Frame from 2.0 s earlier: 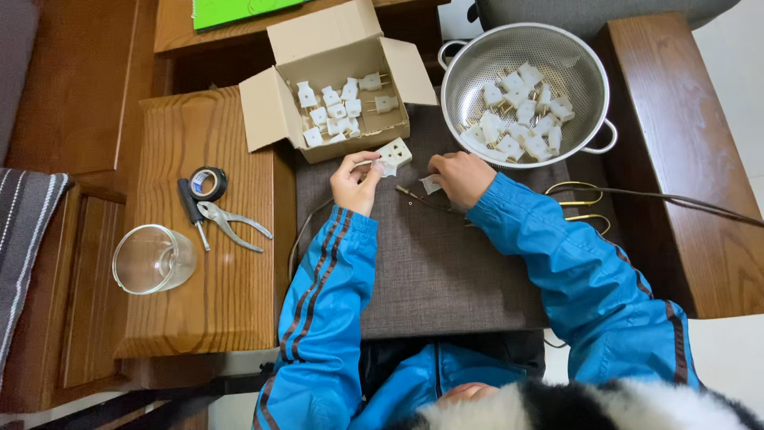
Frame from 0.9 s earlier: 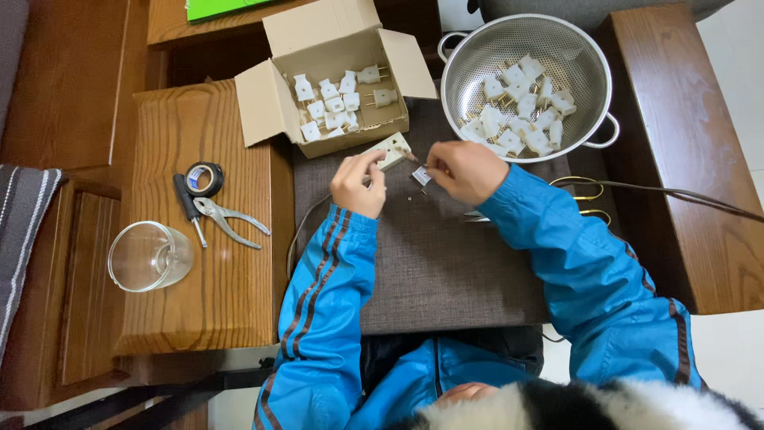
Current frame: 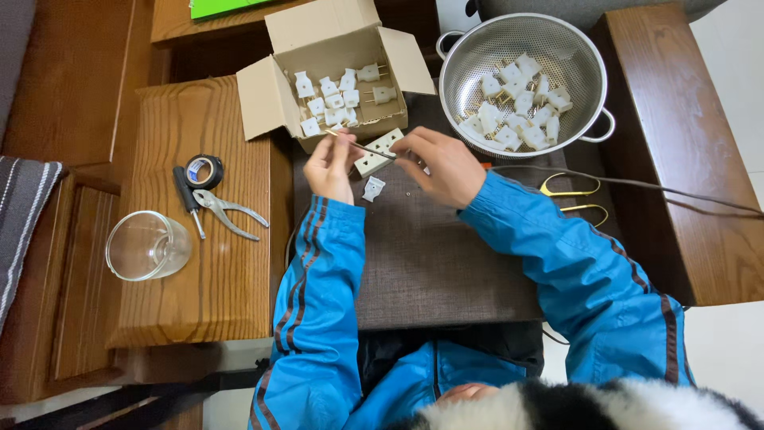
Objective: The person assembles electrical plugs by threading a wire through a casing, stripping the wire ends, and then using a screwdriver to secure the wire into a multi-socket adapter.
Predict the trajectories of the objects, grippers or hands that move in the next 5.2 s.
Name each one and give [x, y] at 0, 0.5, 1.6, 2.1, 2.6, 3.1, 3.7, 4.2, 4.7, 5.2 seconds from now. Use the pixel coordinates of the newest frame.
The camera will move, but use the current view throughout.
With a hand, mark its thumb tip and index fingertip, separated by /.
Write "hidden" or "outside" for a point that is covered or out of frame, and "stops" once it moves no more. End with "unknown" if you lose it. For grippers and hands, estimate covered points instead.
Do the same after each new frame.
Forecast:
brown electrical cable: [382, 154] [450, 176] [386, 159] [390, 159] [391, 158] [388, 166] [378, 172] [409, 181] [411, 183] [416, 182]
orange screwdriver: [486, 166] [486, 166] [486, 166] [486, 166] [486, 166] [486, 166] [486, 166] [442, 163] [445, 175] [449, 174]
left hand: [344, 134]/[344, 128] [329, 135]/[331, 130] [363, 142]/[363, 131] [379, 150]/[380, 140] [388, 149]/[381, 140] [336, 139]/[335, 133] [310, 140]/[312, 134] [363, 142]/[363, 136] stops
right hand: [400, 159]/[397, 152] [485, 352]/[437, 349] [401, 187]/[401, 192] [395, 165]/[391, 163] [394, 168]/[395, 161] [406, 175]/[403, 170] [405, 179]/[401, 177] [459, 165]/[459, 166] [466, 170]/[466, 173] [471, 170]/[473, 171]

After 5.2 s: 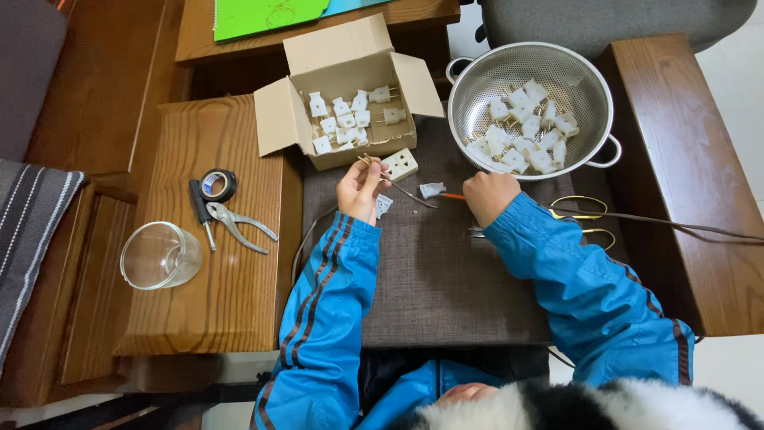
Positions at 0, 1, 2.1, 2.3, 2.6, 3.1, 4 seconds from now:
brown electrical cable: [424, 203] [449, 206] stops
orange screwdriver: [457, 197] [439, 143] [436, 155] stops
left hand: [377, 164]/[377, 159] [384, 169]/[382, 157] [389, 172]/[390, 165] [390, 172]/[391, 165] [394, 173]/[391, 166] [387, 170]/[386, 163] [387, 169]/[387, 164]
right hand: [479, 191]/[481, 192] [444, 150]/[452, 140] [445, 149]/[445, 147] [444, 154]/[448, 149] [447, 159]/[448, 154] [443, 160]/[443, 142] [447, 152]/[444, 141]

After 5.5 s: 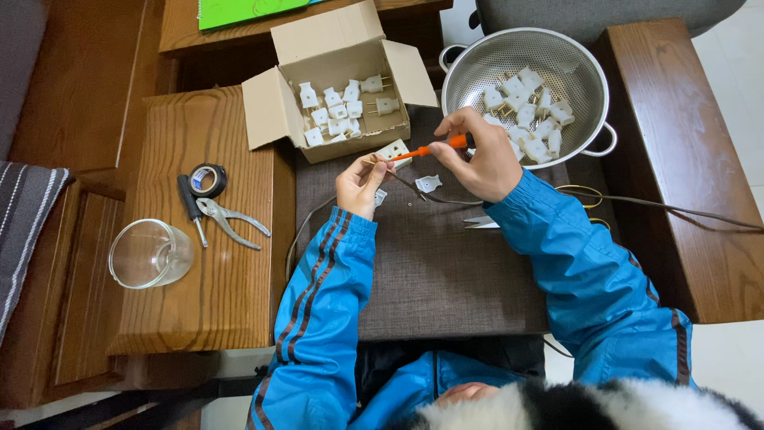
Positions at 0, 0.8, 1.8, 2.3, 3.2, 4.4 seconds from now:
brown electrical cable: [444, 201] [399, 182] [443, 208] stops
orange screwdriver: [427, 149] [418, 179] [427, 156] [432, 146] stops
right hand: [434, 141]/[441, 129] [408, 184]/[407, 182] [419, 159]/[420, 161] [446, 135]/[447, 133] [443, 133]/[444, 132] [431, 152]/[440, 134]

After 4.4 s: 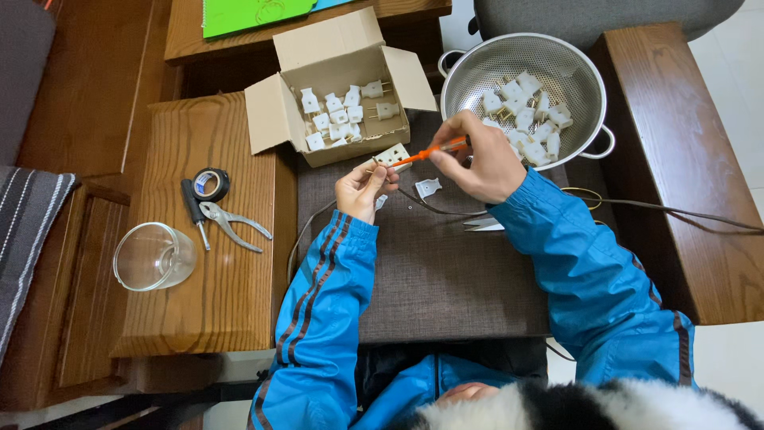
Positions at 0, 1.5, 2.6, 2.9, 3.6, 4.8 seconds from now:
orange screwdriver: [429, 152] [430, 152] [430, 154] [429, 155] [430, 152] [424, 129]
left hand: [384, 168]/[385, 165] [380, 167]/[381, 164] [380, 166]/[381, 163] [381, 167]/[381, 164] [383, 168]/[383, 166] [370, 159]/[370, 156]

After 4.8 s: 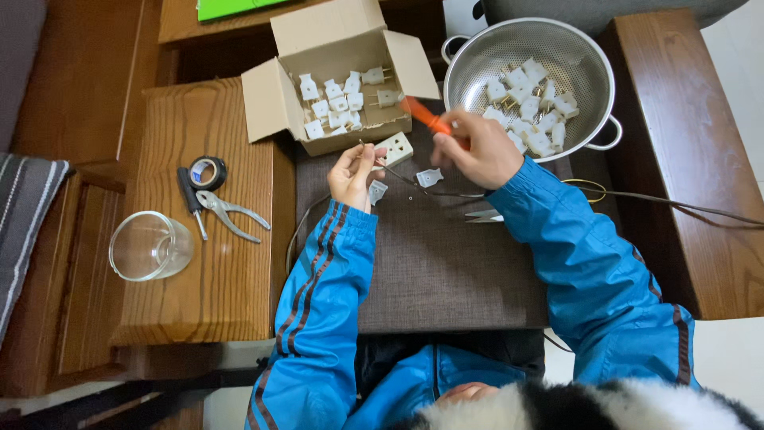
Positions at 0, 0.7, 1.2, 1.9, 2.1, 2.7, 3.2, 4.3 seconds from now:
brown electrical cable: [442, 195] [424, 187] [424, 187] [423, 188] [423, 188] [423, 188] [432, 188] [403, 172]
orange screwdriver: [427, 117] [423, 137] [422, 139] [411, 153] [411, 154] [410, 152] [413, 147] [411, 157]
left hand: [371, 148]/[371, 144] [383, 152]/[382, 150] [402, 164]/[400, 155] [403, 165]/[401, 156] [411, 169]/[405, 157] [408, 169]/[406, 162] [389, 160]/[391, 155] [354, 148]/[358, 141]
right hand: [430, 142]/[429, 131] [426, 148]/[424, 145] [424, 150]/[423, 145] [411, 162]/[413, 164] [411, 162]/[412, 167] [411, 164]/[414, 171] [412, 157]/[407, 157] [412, 167]/[417, 171]

